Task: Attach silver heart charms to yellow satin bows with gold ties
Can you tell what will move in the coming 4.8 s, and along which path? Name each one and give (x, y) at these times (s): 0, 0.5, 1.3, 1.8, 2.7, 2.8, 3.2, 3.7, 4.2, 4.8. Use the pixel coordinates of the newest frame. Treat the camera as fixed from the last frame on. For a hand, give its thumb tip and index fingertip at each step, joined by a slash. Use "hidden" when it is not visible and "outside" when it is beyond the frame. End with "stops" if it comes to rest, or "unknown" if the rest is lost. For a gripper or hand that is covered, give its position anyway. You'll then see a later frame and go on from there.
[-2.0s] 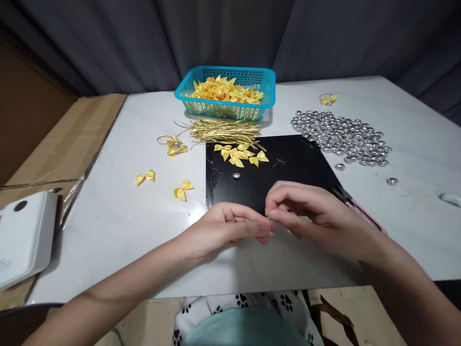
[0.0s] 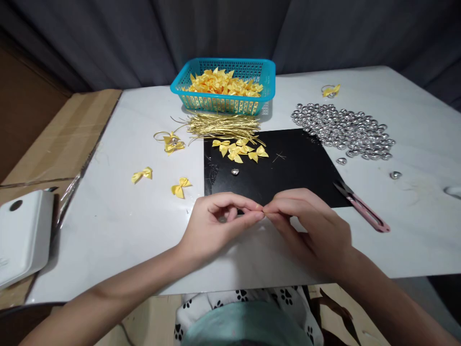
thin gold tie: (263, 210) (262, 211) (269, 213) (265, 216) (267, 220) (263, 222) (252, 213) (257, 221) (259, 216) (258, 212)
left hand: (263, 214)/(261, 210) (266, 217)/(261, 220) (264, 217)/(266, 216) (262, 217)/(263, 215) (264, 221)/(267, 221) (265, 217)/(264, 219) (264, 211)/(257, 217) (266, 218)/(259, 226) (265, 220)/(262, 219) (262, 217)/(262, 219)
right hand: (271, 213)/(262, 216) (269, 213)/(264, 219) (277, 214)/(274, 220) (271, 213)/(266, 216) (269, 217)/(264, 221) (270, 221)/(266, 226) (267, 215)/(260, 210) (264, 216)/(262, 215) (258, 215)/(264, 217) (261, 204)/(258, 212)

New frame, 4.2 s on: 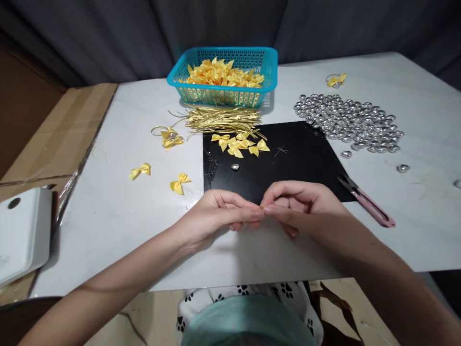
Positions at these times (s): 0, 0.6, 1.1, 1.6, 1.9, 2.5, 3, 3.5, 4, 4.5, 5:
thin gold tie: (259, 211) (258, 208) (260, 209) (262, 209) (262, 214) (263, 218) (264, 218) (263, 222) (259, 223) (259, 214) (267, 211)
left hand: (265, 216)/(263, 215) (262, 213)/(262, 214) (263, 217)/(260, 216) (263, 217)/(263, 218) (265, 218)/(262, 221) (267, 225)/(261, 224) (269, 224)/(261, 227) (268, 232)/(265, 232) (264, 236)/(265, 234) (265, 223)/(262, 225) (267, 215)/(269, 223)
right hand: (259, 211)/(265, 213) (262, 200)/(259, 208) (257, 210)/(256, 210) (266, 201)/(266, 214) (260, 214)/(263, 218) (262, 216)/(265, 218) (260, 224)/(261, 216) (260, 222)/(264, 222) (258, 222)/(261, 223) (259, 213)/(258, 217) (270, 210)/(268, 219)

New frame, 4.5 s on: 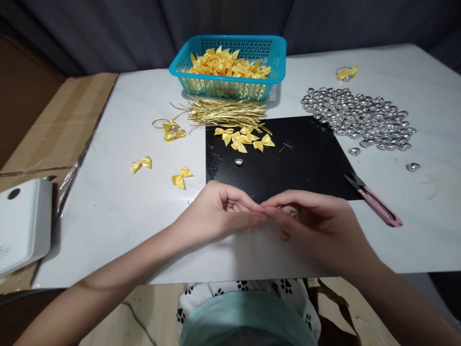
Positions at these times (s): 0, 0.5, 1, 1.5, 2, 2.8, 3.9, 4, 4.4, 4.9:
thin gold tie: (264, 210) (272, 207) (274, 207) (272, 210) (275, 210) (273, 213) (283, 211) (287, 208) (286, 207) (292, 207)
left hand: (269, 220)/(267, 221) (272, 211)/(275, 219) (272, 213)/(269, 220) (275, 215)/(271, 220) (273, 215)/(270, 220) (273, 219)/(269, 220) (272, 222)/(269, 223) (273, 222)/(270, 223) (275, 232)/(269, 235) (272, 229)/(268, 232)
right hand: (264, 209)/(262, 213) (276, 207)/(273, 215) (279, 202)/(273, 207) (275, 211)/(274, 216) (277, 212)/(271, 208) (276, 210)/(275, 219) (290, 201)/(288, 210) (294, 200)/(289, 209) (291, 193)/(290, 205) (285, 225)/(268, 202)

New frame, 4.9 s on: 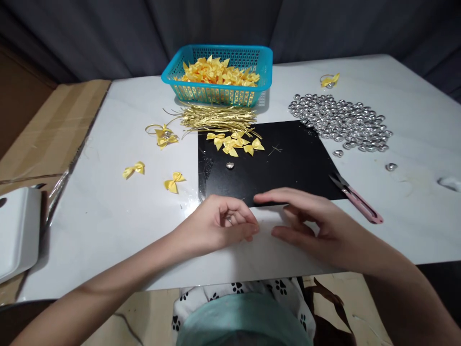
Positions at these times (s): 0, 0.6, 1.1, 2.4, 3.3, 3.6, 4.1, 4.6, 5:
thin gold tie: (279, 208) (285, 208) (310, 202) hidden hidden hidden (234, 261) (242, 255) (245, 256)
left hand: (261, 230)/(257, 233) (261, 231)/(255, 231) (237, 225)/(236, 233) (212, 286)/(227, 273) (227, 284)/(228, 286) (226, 283)/(229, 281) (227, 265)/(228, 264) (225, 257)/(233, 261) (234, 262)/(241, 257)
right hand: (273, 226)/(257, 204) (288, 206)/(290, 216) (315, 201)/(314, 208) (260, 288)/(240, 273) (240, 303)/(228, 258) (235, 275)/(218, 264) (241, 262)/(232, 269) (251, 256)/(241, 265) (252, 257)/(242, 262)

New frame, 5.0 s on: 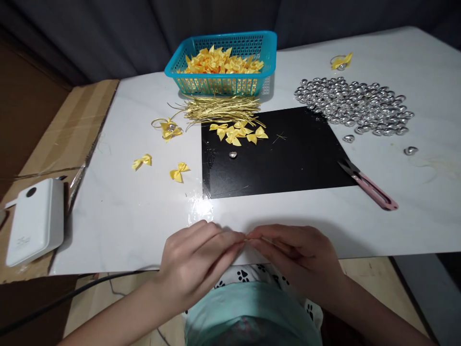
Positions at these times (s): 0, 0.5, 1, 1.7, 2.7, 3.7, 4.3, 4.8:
thin gold tie: (246, 237) (245, 238) (241, 240) (261, 217) (267, 212) (283, 205) (276, 208) (274, 213)
small thin needle: hidden hidden hidden hidden (250, 252) hidden (250, 206) (251, 207)
left hand: (235, 242)/(242, 237) (234, 240)/(244, 238) (234, 241)/(242, 251) (241, 204)/(242, 203) (241, 273)/(248, 257) (250, 214)/(251, 221) (253, 209)/(253, 219) (254, 213)/(257, 231)
right hand: (253, 238)/(244, 244) (252, 239)/(243, 244) (255, 249)/(237, 242) (265, 221)/(258, 221) (271, 215)/(267, 216) (269, 201)/(266, 201) (261, 202)/(257, 202) (258, 206)/(252, 203)

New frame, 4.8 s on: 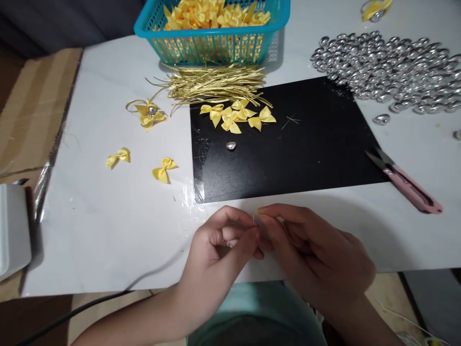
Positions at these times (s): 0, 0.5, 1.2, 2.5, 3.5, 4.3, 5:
thin gold tie: (287, 231) (284, 235) (285, 236) (283, 237) (284, 237) (266, 144) (253, 154)
small thin needle: (255, 220) (255, 221) (256, 221) (257, 222) (257, 223) (245, 157) (249, 160)
left hand: (259, 228)/(264, 256) (259, 230)/(268, 259) (259, 229)/(263, 254) (258, 229)/(256, 240) (259, 229)/(254, 237) (251, 167)/(247, 174) (255, 170)/(251, 174)
right hand: (264, 219)/(257, 216) (262, 219)/(255, 217) (263, 222)/(257, 221) (265, 222)/(261, 225) (262, 221)/(259, 223) (245, 148)/(253, 162) (258, 147)/(260, 168)

